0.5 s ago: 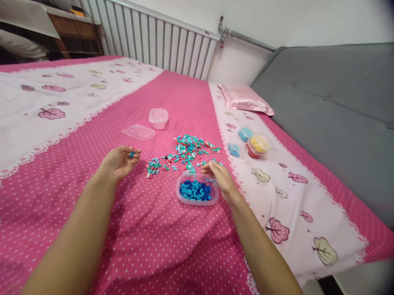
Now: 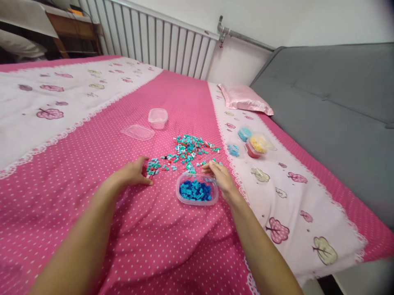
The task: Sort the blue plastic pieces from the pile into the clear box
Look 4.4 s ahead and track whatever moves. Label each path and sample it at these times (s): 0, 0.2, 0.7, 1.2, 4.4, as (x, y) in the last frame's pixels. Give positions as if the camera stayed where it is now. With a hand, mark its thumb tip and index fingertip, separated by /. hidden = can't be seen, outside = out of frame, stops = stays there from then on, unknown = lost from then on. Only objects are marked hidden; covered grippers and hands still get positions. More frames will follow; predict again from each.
cluster of teal, red and white plastic pieces: (156, 167) (157, 167) (169, 167) stops
right hand: (209, 160)/(203, 168) (211, 159)/(205, 166) (210, 163)/(209, 162) (227, 170)/(228, 165) (238, 158)/(239, 153)

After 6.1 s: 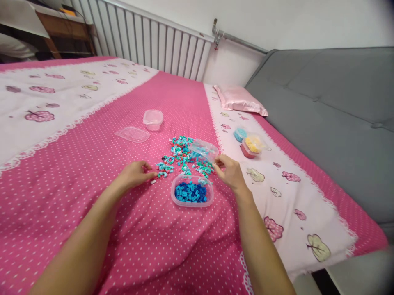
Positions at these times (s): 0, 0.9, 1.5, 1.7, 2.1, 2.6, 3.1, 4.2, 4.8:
clear oval plastic box: (204, 152) (230, 156) (196, 147) (177, 156) (149, 152) (116, 149) (121, 145) stops
left hand: (160, 174)/(152, 174) (160, 173)/(152, 174) (160, 155)/(159, 159) (165, 158)/(169, 163) (143, 153)/(145, 159) (125, 152)/(133, 157) (135, 153)/(141, 156) stops
right hand: (214, 165)/(216, 165) (232, 158)/(238, 161) (213, 157)/(217, 158) (196, 165)/(201, 165) (208, 158)/(208, 157) (200, 167)/(199, 165) (203, 161)/(199, 159) (197, 166)/(195, 165) (199, 161)/(199, 158)

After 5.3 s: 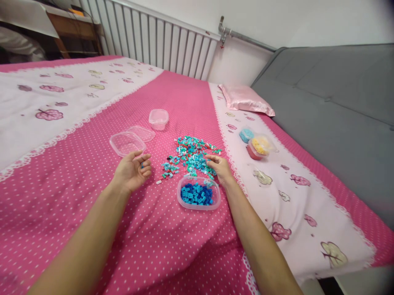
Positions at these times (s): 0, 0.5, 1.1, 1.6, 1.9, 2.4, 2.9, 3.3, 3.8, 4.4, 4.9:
right hand: (206, 162)/(205, 157) (217, 155)/(215, 154) (198, 167)/(199, 165) (217, 154)/(214, 154) (204, 168)/(201, 165) (205, 171)/(202, 167) (207, 163)/(207, 160) (225, 154)/(223, 151) (203, 164)/(202, 160) (223, 151)/(222, 154) (205, 163)/(206, 164)

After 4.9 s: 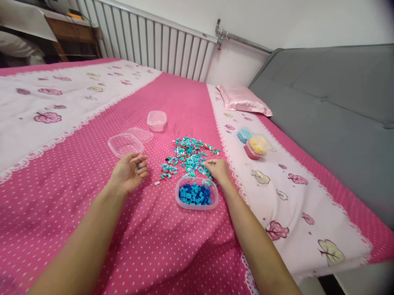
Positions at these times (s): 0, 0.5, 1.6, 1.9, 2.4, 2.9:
small bunch of blue plastic pieces: hidden hidden (211, 164) (211, 163) (210, 162) (222, 160)
right hand: (203, 164)/(205, 164) (205, 165)/(204, 165) (198, 165)/(198, 164) (195, 172)/(193, 168) (200, 162)/(199, 160) (224, 153)/(224, 150)

